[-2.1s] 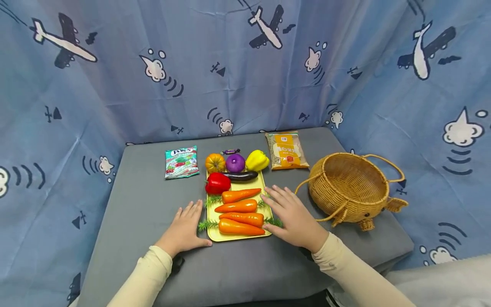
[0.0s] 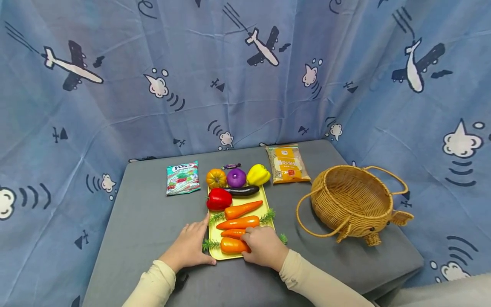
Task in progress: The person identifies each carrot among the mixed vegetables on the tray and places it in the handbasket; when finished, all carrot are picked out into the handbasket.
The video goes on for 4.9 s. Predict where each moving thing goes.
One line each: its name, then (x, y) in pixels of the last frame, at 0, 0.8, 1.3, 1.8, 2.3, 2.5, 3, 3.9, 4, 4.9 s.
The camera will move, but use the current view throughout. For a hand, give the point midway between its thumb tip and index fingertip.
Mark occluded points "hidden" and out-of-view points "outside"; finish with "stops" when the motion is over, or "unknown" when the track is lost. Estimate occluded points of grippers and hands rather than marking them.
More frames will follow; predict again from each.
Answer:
orange toy carrot: (238, 246) (263, 225) (320, 193) (347, 188) (346, 190) (343, 192) (342, 199) hidden hidden hidden
right hand: (253, 248) (278, 228) (334, 199) (362, 195) (360, 197) (358, 200) (356, 208) (357, 209) (356, 205) (280, 222)

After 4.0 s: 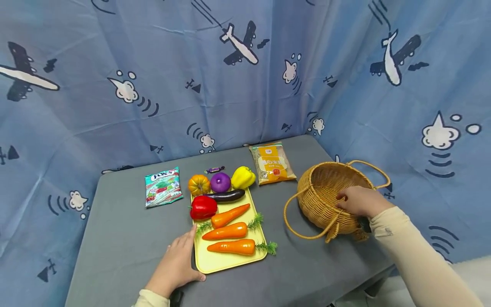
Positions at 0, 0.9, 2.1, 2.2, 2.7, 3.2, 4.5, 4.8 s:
orange toy carrot: (233, 247) (233, 247) (232, 248) (232, 249) (234, 251) (237, 252) (267, 231) (288, 213)
right hand: (344, 202) (269, 230) (249, 252) (249, 251) (249, 251) (251, 254) (284, 233) (305, 216)

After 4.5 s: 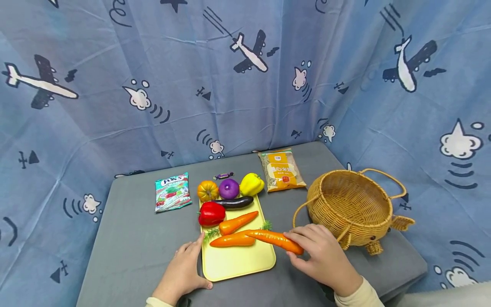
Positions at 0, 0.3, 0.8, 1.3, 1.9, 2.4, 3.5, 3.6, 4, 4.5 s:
orange toy carrot: (275, 240) (297, 222) (333, 202) (358, 196) (351, 205) (345, 205) (346, 207) (349, 206) (346, 202) (346, 202)
right hand: (293, 242) (315, 226) (352, 205) (375, 201) (368, 208) (357, 210) (356, 213) (356, 211) (327, 203) (255, 241)

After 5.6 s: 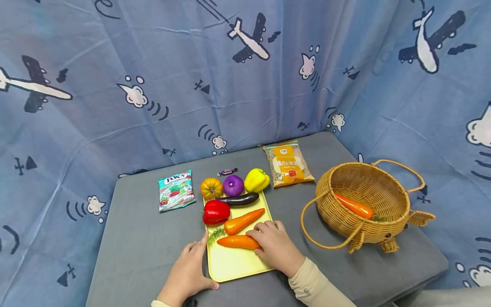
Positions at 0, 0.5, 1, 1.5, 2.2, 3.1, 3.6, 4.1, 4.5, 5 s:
orange toy carrot: (240, 242) (242, 249) (251, 251) (268, 242) (306, 224) (337, 206) (353, 197) (369, 192) (369, 196) (360, 204)
right hand: (258, 242) (261, 250) (269, 254) (287, 247) (320, 231) (354, 214) (370, 207) (388, 200) (386, 201) (373, 208)

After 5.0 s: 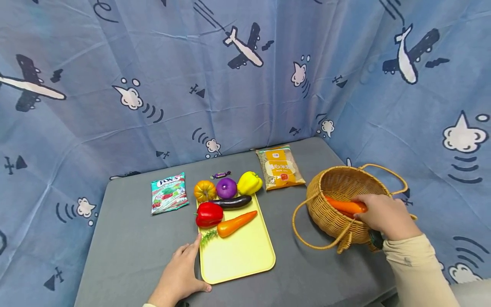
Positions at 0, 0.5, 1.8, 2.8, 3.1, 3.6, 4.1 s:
orange toy carrot: (236, 223) (236, 223) (236, 223) (236, 223) (236, 223) (234, 224) (238, 235)
right hand: (360, 209) (358, 207) (357, 184) (278, 219) (260, 224) (250, 226) (254, 232)

